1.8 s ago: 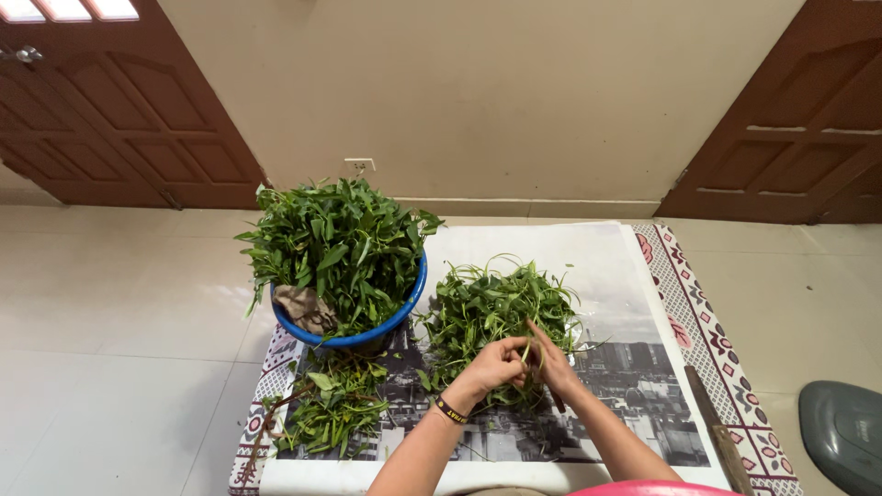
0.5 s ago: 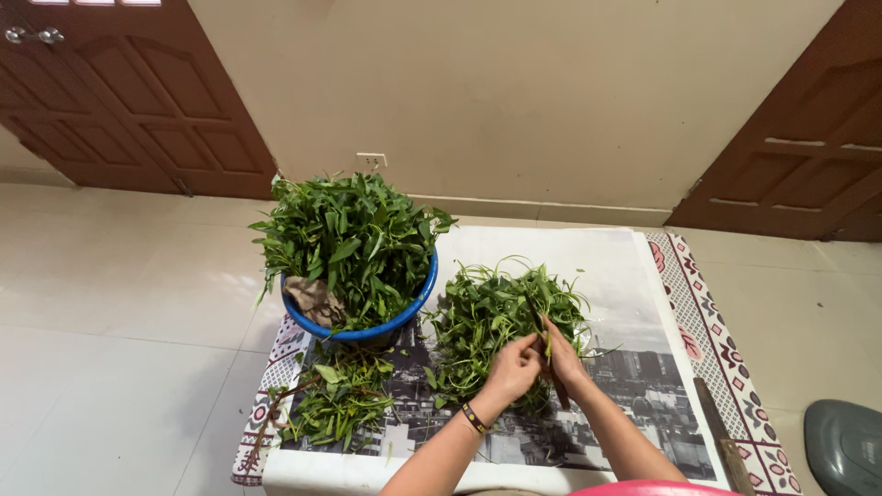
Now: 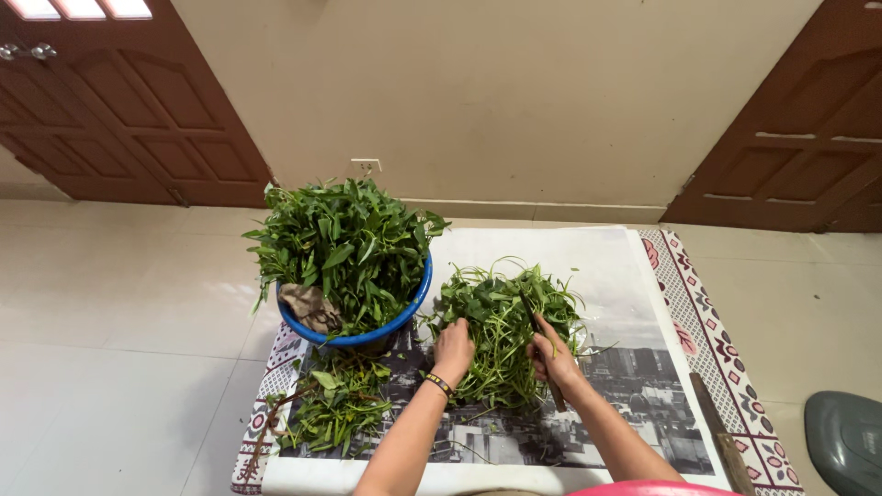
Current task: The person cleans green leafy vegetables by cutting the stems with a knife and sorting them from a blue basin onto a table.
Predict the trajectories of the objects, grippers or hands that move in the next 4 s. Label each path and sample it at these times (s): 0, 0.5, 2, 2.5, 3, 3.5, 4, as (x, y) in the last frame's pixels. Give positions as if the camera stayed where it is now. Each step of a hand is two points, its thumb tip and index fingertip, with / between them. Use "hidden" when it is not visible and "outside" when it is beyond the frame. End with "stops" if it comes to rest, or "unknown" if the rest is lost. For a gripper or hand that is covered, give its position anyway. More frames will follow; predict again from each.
dark-bladed knife: (543, 350) (538, 360) (538, 356) (549, 358) (534, 351) (533, 341) (527, 360)
green vegetable stem: (469, 325) (505, 314) (516, 335) hidden hidden hidden hidden
left hand: (466, 338)/(463, 329) (489, 317)/(491, 311) (507, 353)/(509, 326) (489, 296)/(493, 283) (498, 319)/(497, 315) (485, 324)/(483, 322) (488, 336)/(485, 334)
right hand: (536, 339)/(538, 315) (525, 347)/(522, 314) (526, 336)/(522, 315) (527, 342)/(519, 314) (529, 341)/(519, 311) (531, 330)/(528, 309) (517, 337)/(513, 314)

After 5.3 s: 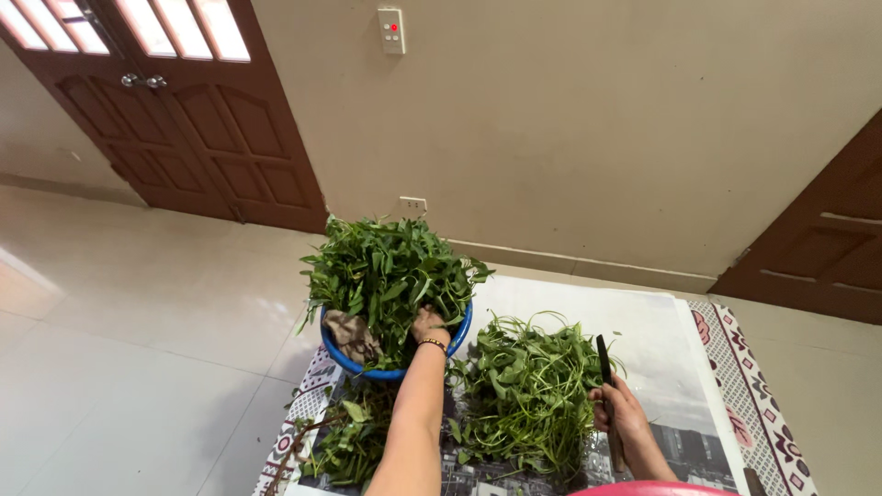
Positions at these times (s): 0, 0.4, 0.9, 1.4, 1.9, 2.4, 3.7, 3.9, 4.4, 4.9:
dark-bladed knife: (608, 393) (615, 396) (599, 402) (597, 404) (599, 408) (595, 410) (547, 421) (549, 421) (564, 405) (582, 411)
bunch of leafy greens: (434, 292) (431, 278) (443, 288) (443, 289) (453, 302) (453, 302) hidden hidden hidden hidden
leafy green stalk: hidden hidden hidden hidden (443, 301) (523, 373) (553, 385) (553, 383) (557, 395) (555, 392)
left hand: (439, 309)/(426, 303) (440, 317)/(425, 304) (436, 320)/(426, 313) (430, 327)/(425, 325) (429, 312)/(427, 317) (504, 400)/(505, 397) (536, 404)/(542, 403) (538, 406)/(545, 404) (555, 415)/(567, 395) (547, 409)/(555, 399)
right hand: (606, 387)/(601, 367) (613, 391)/(610, 373) (596, 395)/(594, 373) (596, 400)/(594, 377) (598, 404)/(598, 380) (593, 405)/(588, 378) (554, 445)/(552, 401) (555, 441)/(554, 400) (569, 413)/(567, 376) (580, 394)/(584, 369)

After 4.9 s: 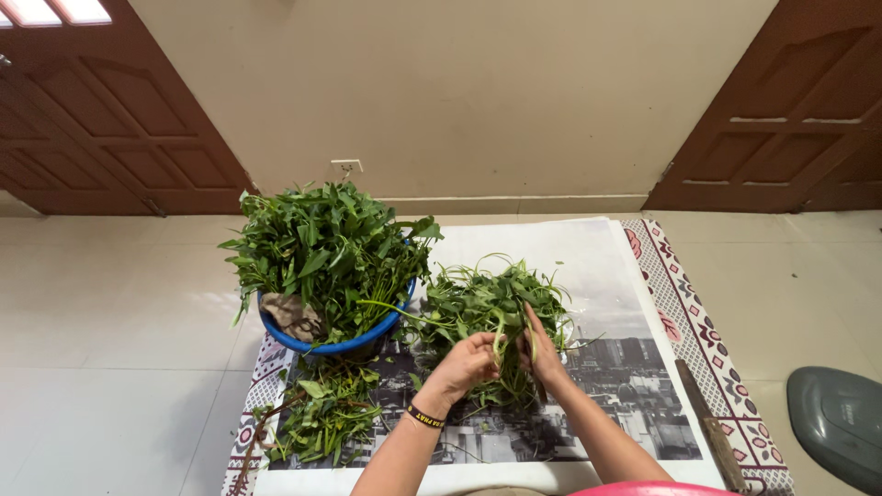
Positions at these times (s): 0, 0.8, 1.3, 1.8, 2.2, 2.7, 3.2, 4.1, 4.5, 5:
dark-bladed knife: (531, 346) (501, 346) (501, 332) (525, 325) (530, 347) (518, 346) (527, 342) (537, 354) (539, 355) (516, 354)
leafy green stalk: (503, 335) (494, 335) (491, 337) (507, 323) (507, 311) (503, 312) (516, 314) hidden hidden hidden
left hand: (498, 352)/(504, 341) (488, 346)/(495, 327) (488, 355)/(492, 316) (493, 324)/(491, 330) (506, 327)/(510, 328) (507, 332)/(512, 329) (508, 332)/(518, 308) (512, 332)/(511, 329) (510, 337)/(511, 339) (504, 333)/(510, 330)
right hand: (526, 331)/(528, 306) (500, 346)/(492, 314) (506, 325)/(496, 308) (519, 316)/(520, 289) (520, 344)/(526, 318) (524, 360)/(520, 325) (529, 327)/(523, 308) (540, 339)/(534, 368) (540, 342)/(520, 337) (519, 370)/(517, 331)

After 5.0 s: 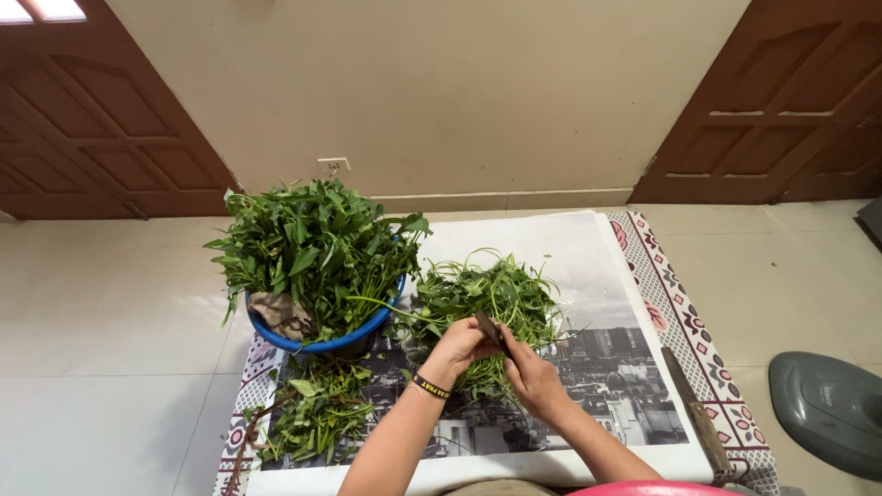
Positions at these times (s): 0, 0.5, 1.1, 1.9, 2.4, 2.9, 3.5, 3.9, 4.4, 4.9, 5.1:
dark-bladed knife: (504, 349) (507, 340) (534, 334) (547, 322) (535, 332) (499, 345) (505, 336) (523, 342) (517, 339) (497, 347) (496, 343)
leafy green stalk: hidden hidden hidden (547, 284) (509, 294) (497, 300) (498, 318) (502, 329) (499, 328) (484, 307) (485, 308)
left hand: (492, 328)/(498, 325) (500, 345)/(504, 333) (471, 321)/(473, 315) (476, 321)/(475, 314) (497, 319)/(498, 319) (489, 312)/(494, 315) (496, 334)/(501, 326) (495, 345)/(500, 318) (496, 348)/(498, 319) (481, 327)/(487, 321) (485, 329)/(490, 328)
right hand: (508, 364)/(505, 325) (512, 351)/(510, 317) (535, 320)/(530, 322) (550, 304)/(544, 325) (534, 322)/(525, 303) (509, 363)/(502, 331) (508, 346)/(504, 313) (513, 322)/(509, 299) (508, 326)/(503, 304) (504, 363)/(499, 329) (504, 356)/(497, 322)

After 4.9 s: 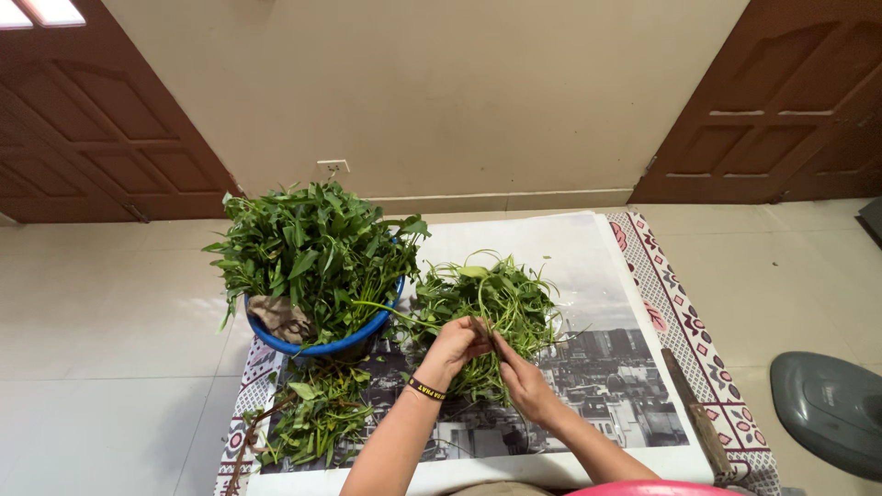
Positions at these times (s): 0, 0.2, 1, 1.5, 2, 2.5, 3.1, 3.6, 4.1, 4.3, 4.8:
dark-bladed knife: (496, 350) (495, 346) (529, 323) (494, 356) (510, 346) (493, 356) (502, 343) (509, 337) (509, 332) (489, 346) (498, 332)
long leafy green stalk: (395, 311) (395, 311) (395, 311) (467, 312) (485, 302) (496, 298) (497, 322) (494, 337) (477, 306) (475, 300) (484, 323)
left hand: (480, 330)/(487, 324) (485, 332)/(489, 331) (428, 323)/(431, 313) (454, 349)/(449, 345) (474, 339)/(481, 343) (485, 327)/(489, 331) (496, 349)/(501, 333) (487, 368)/(492, 325) (474, 332)/(477, 327) (472, 325)/(476, 319) (485, 341)/(486, 316)
right hand: (503, 366)/(498, 333) (503, 359)/(497, 326) (528, 307)/(515, 317) (492, 338)/(492, 371) (514, 329)/(495, 333) (502, 374)/(497, 335) (506, 353)/(503, 320) (508, 327)/(500, 308) (511, 318)/(500, 331) (496, 357)/(488, 322) (497, 335)/(491, 306)

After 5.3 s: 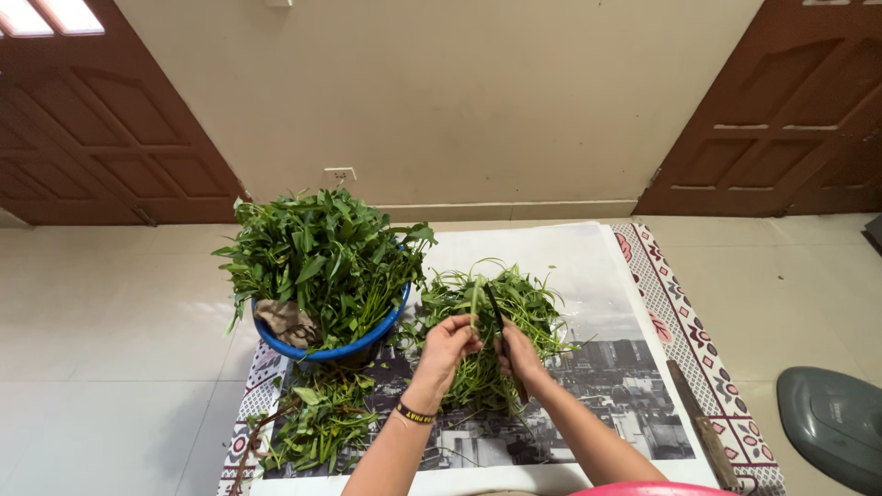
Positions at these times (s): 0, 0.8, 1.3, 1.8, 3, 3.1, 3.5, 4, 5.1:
dark-bladed knife: (504, 340) (501, 340) (533, 325) (531, 320) (511, 346) (509, 347) (493, 345) (495, 349) (492, 353)
long leafy green stalk: (475, 306) (492, 333) hidden hidden hidden hidden hidden hidden hidden
leafy green stalk: hidden hidden (472, 303) (515, 314) hidden hidden hidden hidden hidden
green vegetable stem: hidden hidden hidden hidden (465, 299) (468, 304) (476, 315) (479, 340) (477, 316)
left hand: (470, 327)/(475, 320) (492, 351)/(487, 312) (473, 328)/(471, 314) (511, 364)/(519, 367) (465, 314)/(455, 321) (464, 320)/(461, 319) (482, 340)/(483, 338) (478, 362)/(474, 331) (474, 333)/(477, 332)
right hand: (507, 331)/(500, 313) (501, 330)/(492, 306) (529, 337)/(526, 298) (516, 319)/(517, 312) (512, 334)/(505, 318) (508, 339)/(502, 321) (497, 354)/(492, 325) (490, 340)/(484, 316) (497, 362)/(492, 333)

